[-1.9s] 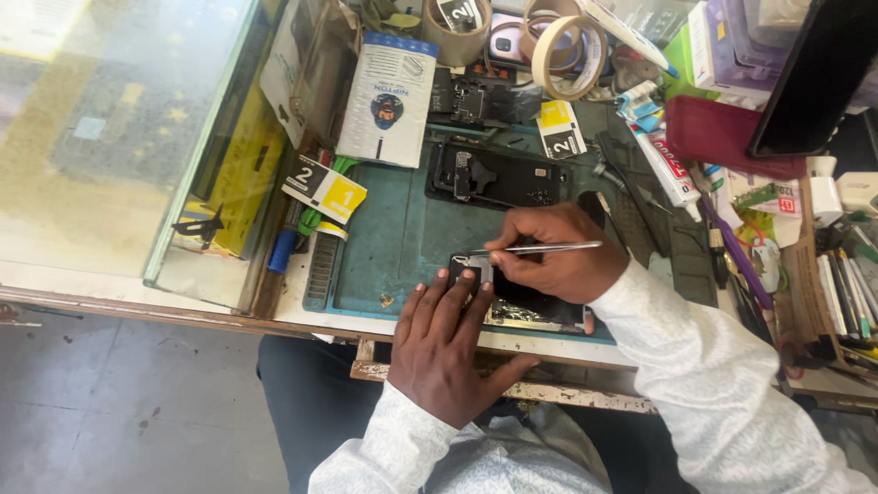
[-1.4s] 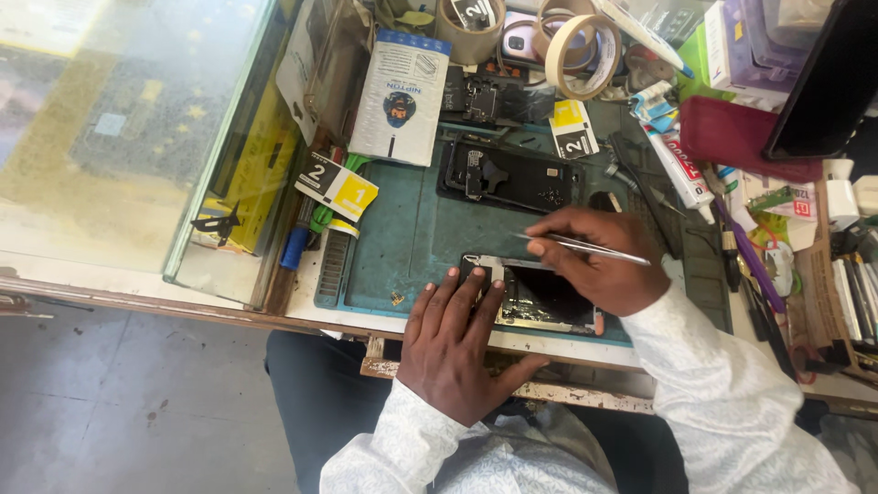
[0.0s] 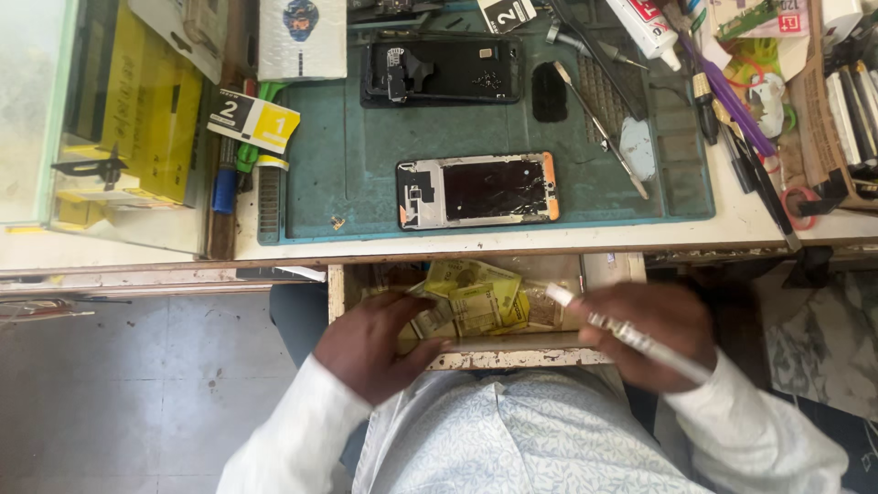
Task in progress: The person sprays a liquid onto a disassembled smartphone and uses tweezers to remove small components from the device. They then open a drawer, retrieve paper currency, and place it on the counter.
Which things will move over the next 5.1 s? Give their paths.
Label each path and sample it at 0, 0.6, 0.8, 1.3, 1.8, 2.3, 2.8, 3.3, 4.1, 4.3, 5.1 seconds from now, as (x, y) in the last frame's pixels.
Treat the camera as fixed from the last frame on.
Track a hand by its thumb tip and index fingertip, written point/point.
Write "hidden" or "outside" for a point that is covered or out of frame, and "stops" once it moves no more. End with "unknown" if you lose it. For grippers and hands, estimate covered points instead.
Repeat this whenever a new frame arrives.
metal tweezers: (631, 336) (639, 329) (627, 332) (546, 297) (494, 275) hidden hidden hidden (524, 315) (544, 289) (558, 277)
yellow-green banknotes: (464, 295) (454, 307) (450, 310) (352, 286) (369, 281) (384, 279) (386, 292) (436, 305) (415, 285) (433, 289) (466, 321)
left hand: (446, 342)/(434, 307) (462, 311)/(482, 280) (417, 323)/(424, 306) (343, 290)/(336, 285) (351, 286)/(345, 278) (353, 290)/(338, 281) (389, 306)/(364, 311) (449, 330)/(394, 324) (376, 275)/(356, 229) (405, 289)/(391, 271) (424, 300)/(436, 267)
right hand: (580, 328)/(581, 309) (591, 318)/(585, 302) (575, 324)/(563, 307) (488, 301)/(464, 295) (493, 294)/(473, 266) (508, 293)/(499, 287) (518, 321)/(492, 297) (487, 315)/(467, 292) (500, 321)/(469, 306) (511, 299)/(496, 280) (489, 304)/(463, 300)

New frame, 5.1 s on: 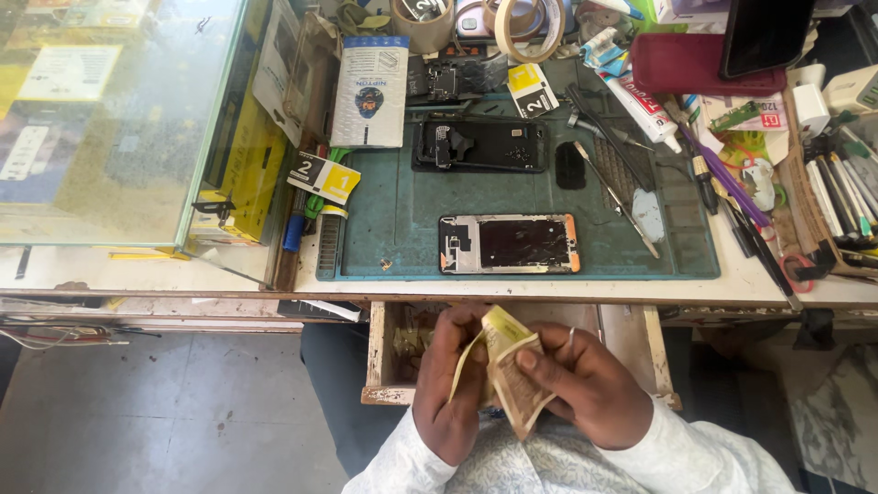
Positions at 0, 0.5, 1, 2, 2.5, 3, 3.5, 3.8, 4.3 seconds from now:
worn wooden drawer: (516, 355) (516, 355) (516, 355) (516, 355) (516, 355) (516, 355) (524, 350) (523, 357) (524, 311)
yellow-green banknotes: (508, 368) (497, 350) (477, 327) (515, 385) (530, 357) (333, 278) (67, 18) (69, 31) (69, 31)
left hand: (474, 345)/(485, 316) (473, 336)/(489, 327) (482, 343)/(476, 317) (521, 400)/(534, 368) (494, 353)/(524, 337) (343, 291)/(354, 262) (99, 27)/outside (100, 39)/outside (168, 128)/(90, 34)
right hand: (528, 354)/(503, 349) (552, 342)/(546, 317) (563, 328)/(556, 319) (557, 377)/(519, 354) (552, 375)/(545, 351) (541, 390)/(537, 360) (575, 405)/(572, 383) (594, 405)/(589, 377) (571, 314)/(588, 277)

